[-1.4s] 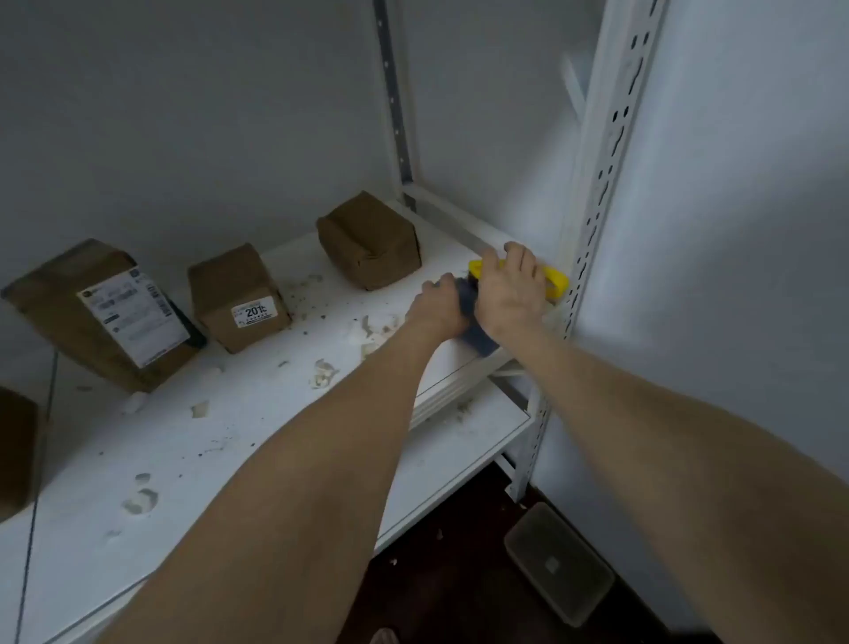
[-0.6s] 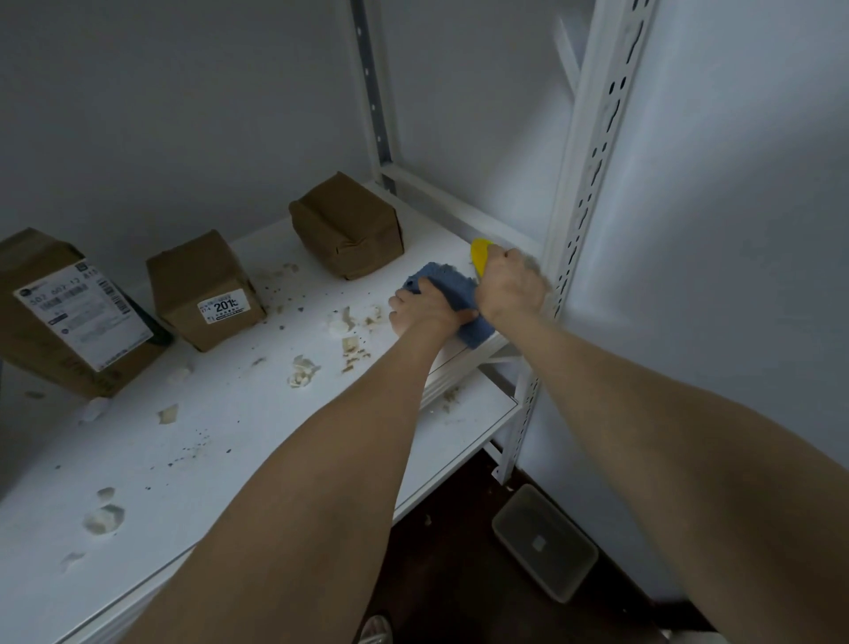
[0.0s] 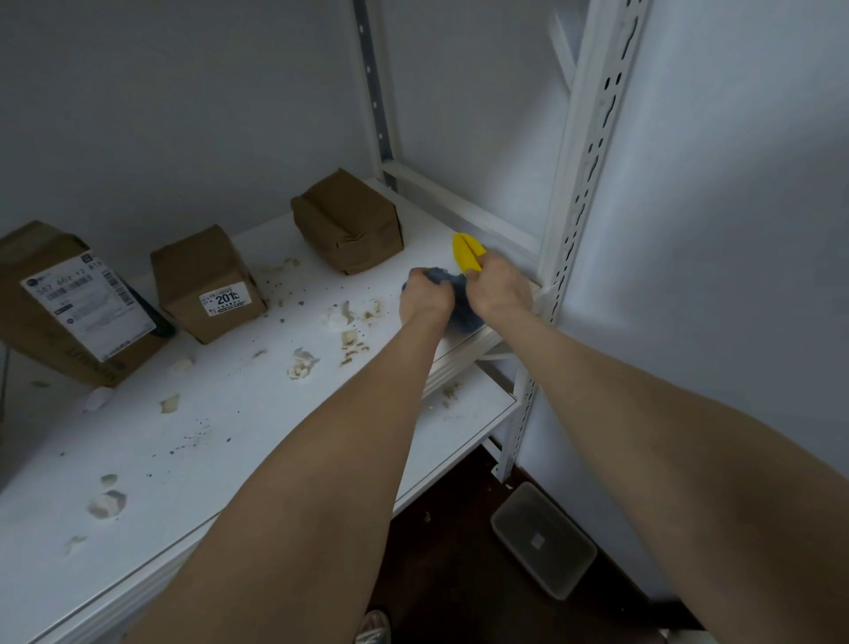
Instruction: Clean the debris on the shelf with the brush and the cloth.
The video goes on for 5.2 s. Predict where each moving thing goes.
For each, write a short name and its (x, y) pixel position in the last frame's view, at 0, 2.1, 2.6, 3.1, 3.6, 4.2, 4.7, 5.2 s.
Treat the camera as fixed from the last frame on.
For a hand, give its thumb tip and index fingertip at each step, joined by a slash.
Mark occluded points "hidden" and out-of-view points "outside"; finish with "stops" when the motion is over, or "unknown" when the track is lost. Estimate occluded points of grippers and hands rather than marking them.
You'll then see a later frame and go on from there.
yellow scrub brush: (472, 256) (403, 404) (389, 401) (343, 446) (350, 408) (282, 467) (262, 469) (258, 463)
blue cloth: (459, 300) (400, 444) (388, 428) (341, 489) (350, 445) (276, 509) (242, 520) (263, 517)
left hand: (437, 276)/(429, 271) (376, 410)/(385, 412) (362, 412)/(365, 409) (328, 476)/(327, 457) (331, 431)/(337, 430) (255, 493)/(253, 486) (221, 513)/(228, 502) (249, 522)/(245, 504)
right hand: (473, 265)/(480, 261) (400, 406)/(406, 420) (392, 405)/(399, 415) (346, 456)/(356, 454) (353, 414)/(364, 421) (271, 474)/(287, 472) (225, 497)/(251, 477) (259, 474)/(269, 467)

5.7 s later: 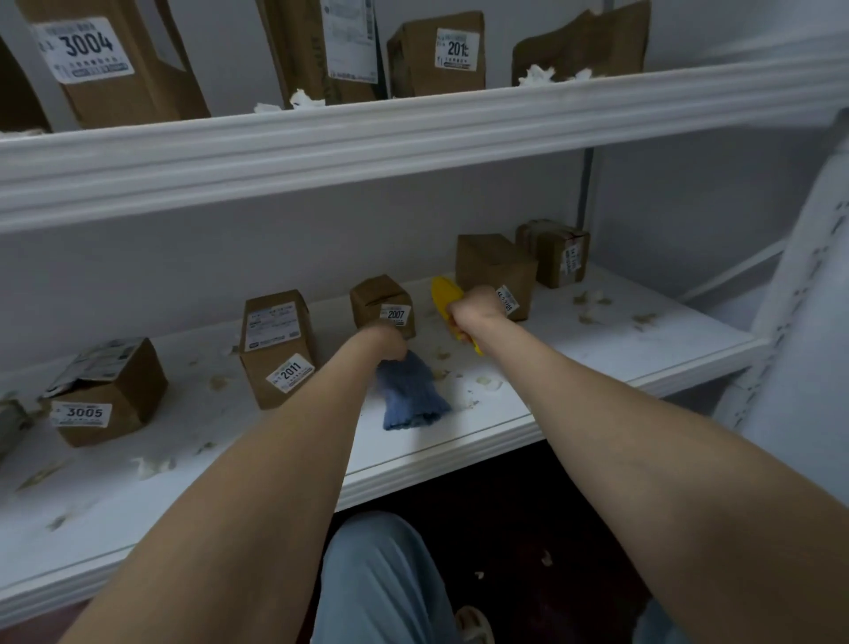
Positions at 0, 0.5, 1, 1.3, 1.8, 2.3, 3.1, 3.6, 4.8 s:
yellow scrub brush: (450, 304) (570, 259) (702, 277) (630, 292) (613, 292) (608, 288) (604, 279) (592, 293) (565, 289)
blue cloth: (410, 390) (406, 368) stops
left hand: (398, 345)/(387, 341) (552, 290)/(548, 301) (608, 307)/(610, 292) (605, 307)/(599, 302) (589, 315)/(577, 297) (574, 310)/(566, 297) (567, 309)/(564, 291) (571, 303)/(561, 293) (543, 301)/(550, 298)
right hand: (451, 306)/(454, 317) (557, 283)/(558, 281) (688, 303)/(681, 290) (623, 309)/(622, 313) (604, 303)/(608, 313) (600, 306)/(605, 306) (598, 290)/(602, 302) (579, 305)/(584, 311) (562, 304)/(563, 309)

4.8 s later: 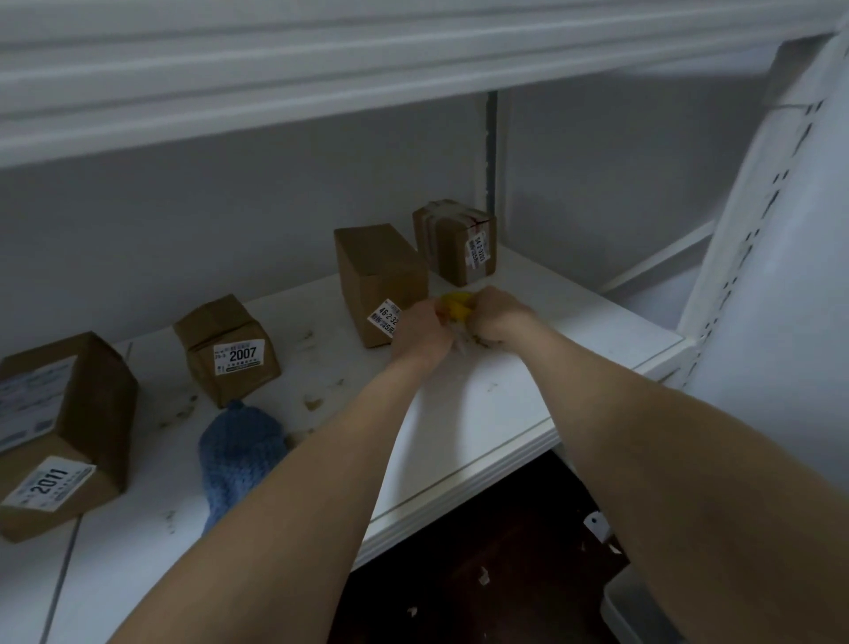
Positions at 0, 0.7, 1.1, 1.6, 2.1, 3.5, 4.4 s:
yellow scrub brush: (456, 308) (477, 360) stops
tall cardboard box with a diagonal label: (381, 280) (381, 280) (378, 278) (400, 231) (425, 238) (427, 249) (427, 249)
small cardboard box labelled 2007: (227, 349) (227, 349) (227, 349) (227, 349) (227, 349) (236, 347) (325, 265)
left hand: (439, 316)/(450, 308) (352, 284)/(349, 281) (372, 297)/(349, 291) (401, 249)/(384, 228) (436, 261)/(417, 234) (194, 326)/(186, 338) (320, 264)/(316, 271)
right hand: (464, 317)/(468, 320) (460, 338)/(479, 339) (402, 299)/(412, 303) (404, 240)/(420, 220) (432, 248)/(440, 219) (255, 349)/(271, 338) (332, 277)/(350, 271)

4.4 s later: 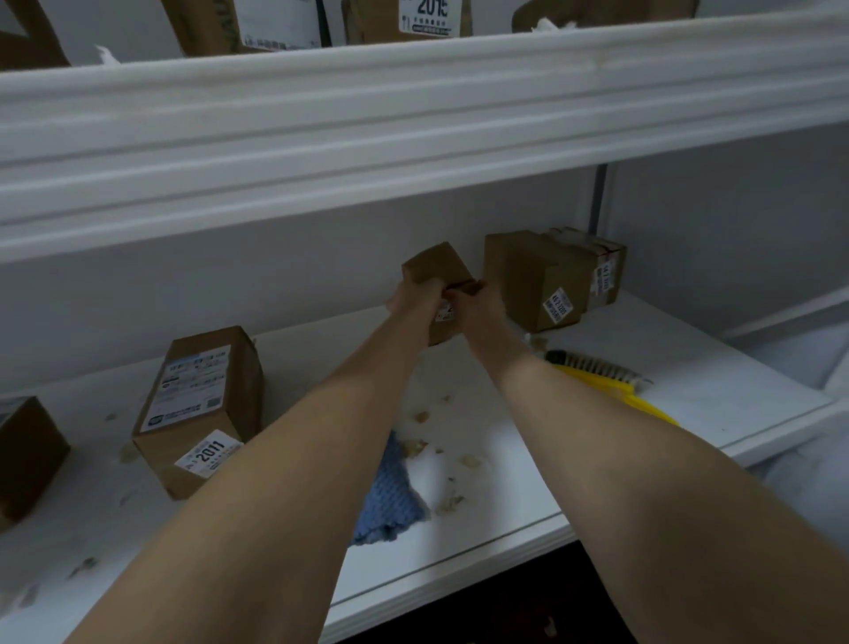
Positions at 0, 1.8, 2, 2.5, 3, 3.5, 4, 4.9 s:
small cardboard box labelled 2007: (439, 285) (490, 302) stops
long cardboard box labelled 2011: (200, 409) (200, 409) (200, 409) (224, 407) (209, 410) (291, 322) (352, 288) (327, 308)
left hand: (442, 284)/(434, 290) (420, 297)/(416, 306) (355, 312)/(355, 319) (207, 349)/(166, 347) (184, 405)/(177, 422) (266, 327)/(270, 328) (348, 281)/(349, 309) (363, 309)/(374, 324)
right hand: (449, 297)/(463, 293) (444, 314)/(457, 301) (376, 327)/(403, 311) (217, 383)/(263, 380) (161, 410)/(204, 431) (274, 323)/(291, 329) (378, 279)/(377, 288) (355, 305)/(353, 311)

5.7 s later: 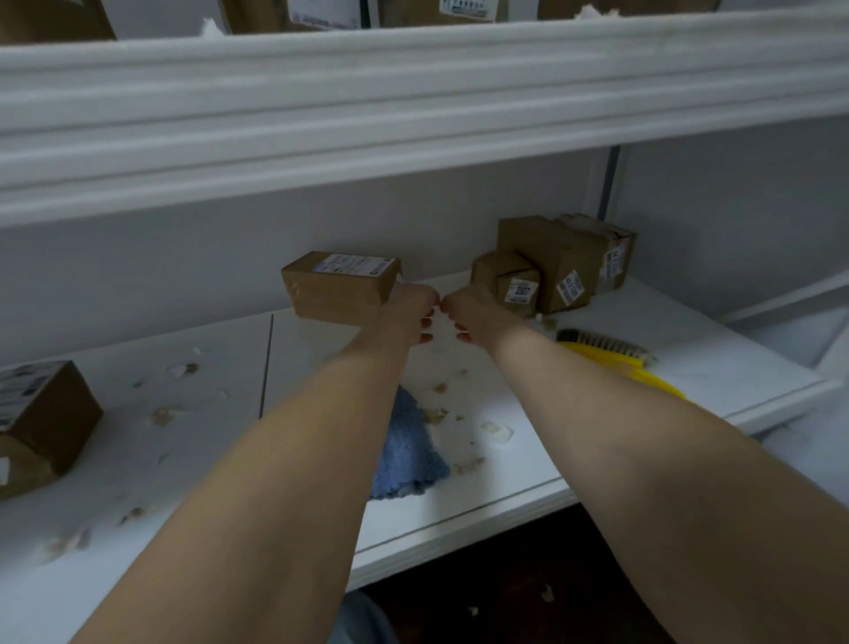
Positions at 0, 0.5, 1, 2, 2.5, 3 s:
yellow scrub brush: (616, 361) (616, 361) (594, 356) (547, 311) (545, 324) (594, 343)
right hand: (446, 301)/(447, 302) (555, 342)/(564, 336) (607, 369)/(606, 350) (564, 306)/(566, 320) (551, 320)/(549, 335) (583, 356)/(590, 350)

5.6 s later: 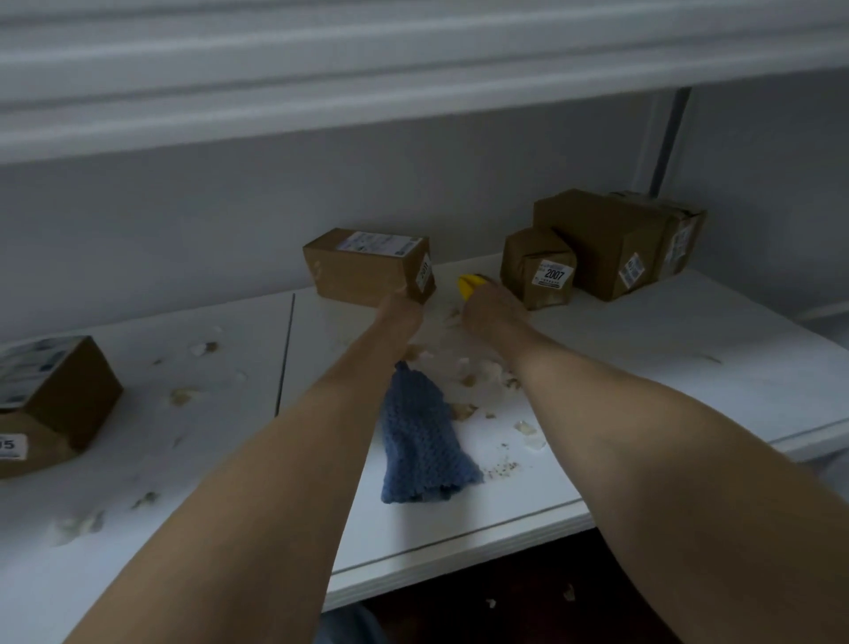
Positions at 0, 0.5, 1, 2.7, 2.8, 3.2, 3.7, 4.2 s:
yellow scrub brush: (472, 285) (451, 327) (421, 328) (539, 363) (539, 363) (539, 363) (539, 363) (476, 345)
blue cloth: (423, 438) (423, 438) (423, 438) (567, 314) (584, 310) (654, 300) (669, 291) (669, 291)
right hand: (468, 300)/(481, 277) (446, 308)/(460, 331) (432, 331)/(443, 349) (568, 289)/(559, 279) (597, 297)/(593, 292) (665, 289)/(675, 287) (595, 285)/(592, 293) (486, 355)/(492, 340)

